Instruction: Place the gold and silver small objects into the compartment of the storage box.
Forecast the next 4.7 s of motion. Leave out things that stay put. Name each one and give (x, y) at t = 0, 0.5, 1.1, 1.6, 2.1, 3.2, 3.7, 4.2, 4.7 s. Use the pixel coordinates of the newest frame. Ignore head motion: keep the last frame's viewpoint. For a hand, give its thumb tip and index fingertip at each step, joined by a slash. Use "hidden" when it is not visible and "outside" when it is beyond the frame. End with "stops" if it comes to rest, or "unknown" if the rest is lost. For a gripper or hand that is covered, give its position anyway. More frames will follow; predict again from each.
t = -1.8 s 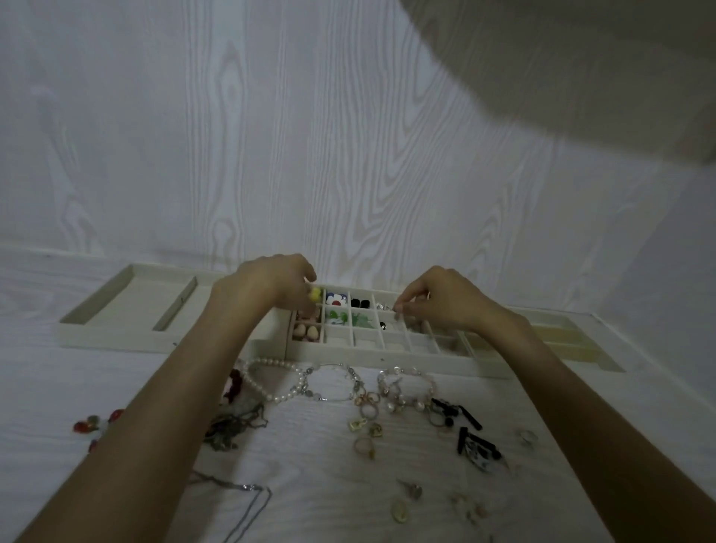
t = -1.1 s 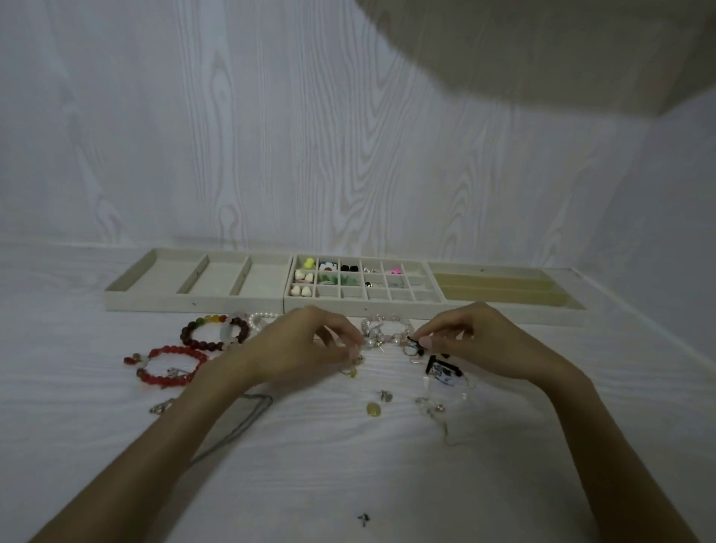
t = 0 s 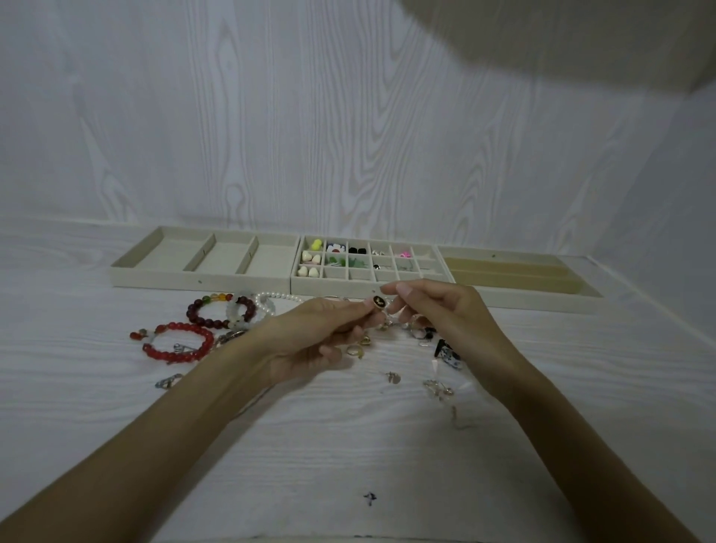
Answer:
round black and gold earring: (380, 301) (395, 283) (388, 264) stops
small silver stud earring: (395, 378) (395, 378) (395, 378) (395, 378) (395, 378) (395, 378) (395, 378) (395, 378) (381, 372)
small silver stud earring: (390, 376) (390, 376) (390, 376) (390, 376) (390, 376) (390, 376) (390, 376) (390, 376) (374, 372)
left hand: (379, 307)/(386, 320) (390, 286)/(396, 295) (352, 222)/(354, 225) (350, 207)/(352, 212) (351, 209)/(353, 214) (348, 212)/(350, 215) (358, 193)/(360, 198) (341, 332)/(362, 330) (395, 390)/(376, 371)
right hand: (399, 289)/(379, 290) (392, 289)/(394, 279) (385, 254)/(385, 256) (383, 264)/(384, 262) (385, 263)/(391, 255) (389, 241)/(375, 258) (410, 262)/(393, 256) (396, 373)/(388, 355) (382, 376)/(376, 370)

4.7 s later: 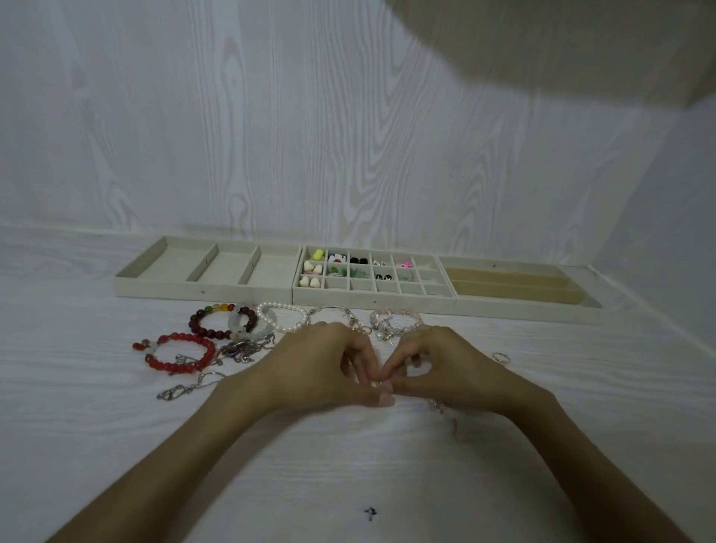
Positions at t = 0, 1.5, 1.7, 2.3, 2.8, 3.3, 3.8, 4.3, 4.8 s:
small silver stud earring: (381, 384) (423, 310) (451, 254) (419, 264) stops
small silver stud earring: (375, 384) hidden hidden hidden hidden hidden (395, 221) (441, 219) (427, 255)
left hand: (396, 402)/(376, 382) (327, 329)/(343, 331) (332, 326)/(345, 326) (327, 319)/(340, 317) (327, 317)/(340, 315) (332, 309)/(344, 300) (392, 221)/(396, 218) (444, 222)/(442, 220) (401, 247)/(413, 245)
right hand: (382, 388)/(377, 381) (429, 319)/(420, 310) (455, 256)/(449, 253) (421, 264)/(419, 262) (419, 264)/(415, 262) (448, 232)/(441, 229) (447, 232)/(436, 230) (443, 214)/(438, 219) (425, 252)/(428, 252)

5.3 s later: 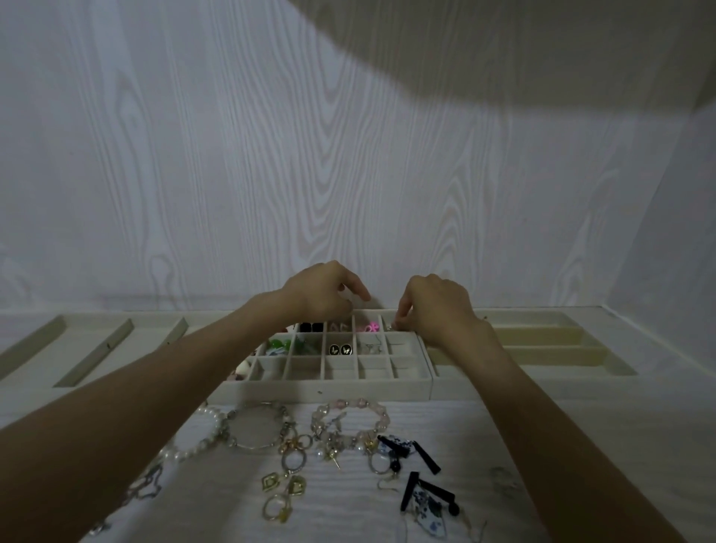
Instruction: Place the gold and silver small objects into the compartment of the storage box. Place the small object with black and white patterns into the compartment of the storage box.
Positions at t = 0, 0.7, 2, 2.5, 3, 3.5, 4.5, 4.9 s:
black and white patterned earring: (401, 450) (401, 450) (401, 450) (401, 450) (401, 450) (401, 450) (398, 449) (383, 439)
left hand: (349, 304)/(371, 296) (369, 305)/(392, 314) (339, 272)/(383, 288) (301, 371)/(343, 367) (299, 428)/(333, 404) (327, 449)/(355, 428) (324, 447)/(361, 424) (394, 472)/(409, 415)
right hand: (391, 320)/(399, 312) (430, 306)/(400, 324) (457, 258)/(426, 270) (458, 406)/(432, 410) (410, 424)/(397, 415) (388, 427)/(386, 432) (389, 459)/(389, 438) (388, 440)/(378, 421)

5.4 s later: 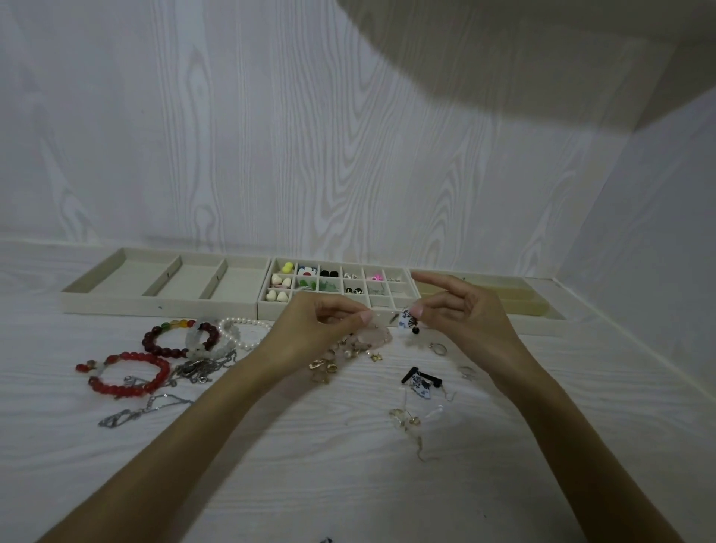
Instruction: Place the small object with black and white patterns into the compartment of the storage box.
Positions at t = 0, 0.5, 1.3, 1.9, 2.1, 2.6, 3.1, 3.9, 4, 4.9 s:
black and white patterned earring: (406, 320) (371, 262) (363, 279) (359, 296) (361, 303) (356, 304) (359, 303) hidden hidden hidden
black and white patterned earring: (421, 384) (421, 384) (421, 384) (421, 384) (421, 384) (421, 384) (421, 384) (422, 384) (421, 385) (416, 340)
left hand: (369, 315)/(375, 313) (353, 241)/(360, 233) (341, 285)/(360, 285) (358, 291)/(355, 294) (358, 294)/(356, 295) (355, 292)/(354, 290) (335, 292)/(359, 304) (373, 331)/(386, 329) (381, 347)/(391, 343) (398, 342)/(413, 340)
right hand: (410, 308)/(411, 273) (377, 247)/(367, 226) (368, 270)/(363, 256) (364, 294)/(365, 284) (363, 299)/(368, 286) (355, 301)/(356, 297) (387, 279)/(356, 293) (417, 374)/(411, 371) (416, 384)/(413, 373) (416, 334)/(417, 338)

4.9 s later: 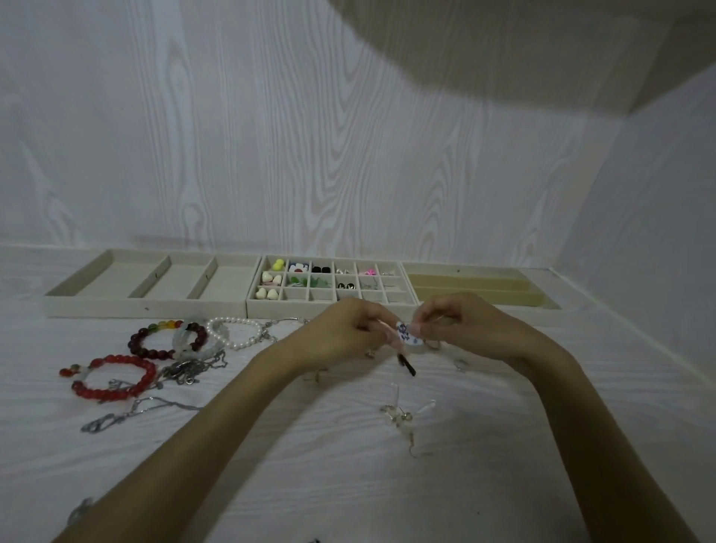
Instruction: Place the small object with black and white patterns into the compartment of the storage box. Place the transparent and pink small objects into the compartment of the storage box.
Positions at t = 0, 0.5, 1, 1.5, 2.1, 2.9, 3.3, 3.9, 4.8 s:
black and white patterned earring: (407, 334) (385, 263) (354, 255) (352, 283) (350, 299) stops
left hand: (389, 336)/(404, 334) (364, 253)/(382, 254) (350, 246)/(360, 241) (349, 275)/(353, 272) (345, 287)/(349, 284) (324, 294)/(345, 298) (317, 279)/(348, 289) (344, 291)/(345, 283) (333, 289)/(352, 294)
right hand: (407, 328)/(408, 332) (383, 254)/(381, 260) (351, 247)/(352, 247) (354, 275)/(355, 273) (370, 286)/(362, 278) (351, 292)/(348, 293) (370, 280)/(354, 282) (375, 284)/(346, 295) (381, 277)/(349, 292)

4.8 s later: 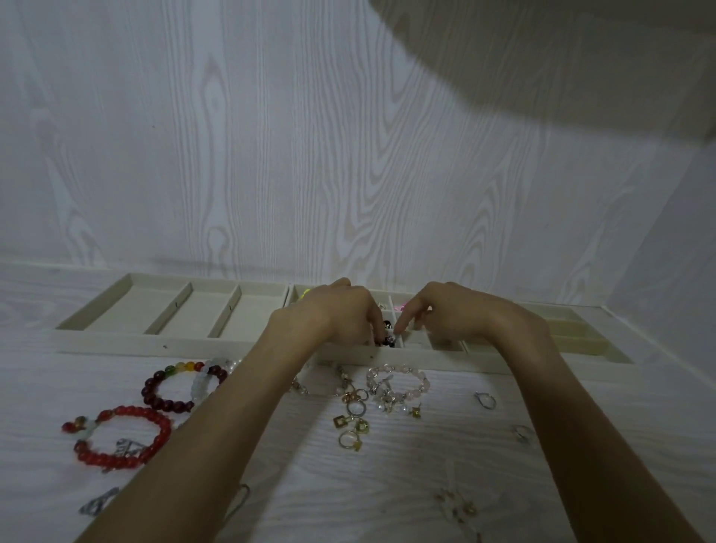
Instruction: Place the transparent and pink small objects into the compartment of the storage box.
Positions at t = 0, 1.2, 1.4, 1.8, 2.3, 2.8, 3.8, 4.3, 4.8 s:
translucent pink bow earring: (446, 499) (425, 434) (417, 403) (428, 252) (449, 276) (436, 323) (438, 323) (443, 330) (452, 341)
left hand: (371, 329)/(392, 336) (423, 431)/(429, 418) (411, 408)/(416, 404) (406, 252)/(413, 251) (446, 247)/(443, 246) (430, 306)/(429, 304) (433, 313)/(428, 308) (456, 364)/(453, 366) (466, 448)/(467, 450)
right hand: (427, 319)/(389, 335) (427, 448)/(418, 436) (436, 408)/(428, 395) (462, 260)/(458, 247) (459, 289)/(463, 286) (434, 328)/(443, 325) (467, 316)/(443, 318) (495, 369)/(480, 381) (488, 480)/(474, 469)

